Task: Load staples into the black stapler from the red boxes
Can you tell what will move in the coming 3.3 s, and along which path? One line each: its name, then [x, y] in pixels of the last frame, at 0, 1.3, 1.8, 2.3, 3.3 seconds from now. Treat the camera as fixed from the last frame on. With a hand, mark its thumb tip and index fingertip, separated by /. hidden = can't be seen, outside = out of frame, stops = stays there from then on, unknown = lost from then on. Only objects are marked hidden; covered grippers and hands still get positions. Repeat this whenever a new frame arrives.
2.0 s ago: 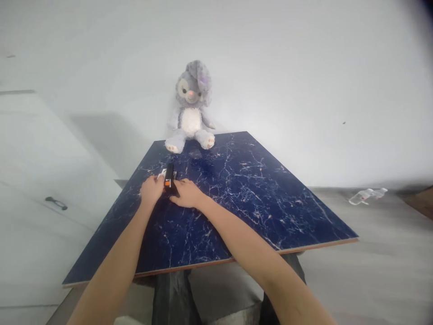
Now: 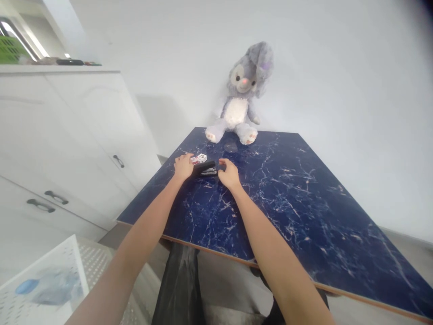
red and white staple box: [194, 160] [189, 160] [189, 160] [193, 159] [186, 151]
left hand: [191, 160]/[194, 155] [208, 162]/[212, 162] [207, 162]/[207, 167] [192, 154]/[194, 155] [183, 155]/[185, 148]
right hand: [222, 171]/[218, 161] [212, 175]/[214, 174] [224, 176]/[224, 176] [225, 179]/[219, 172] [225, 175]/[222, 172]

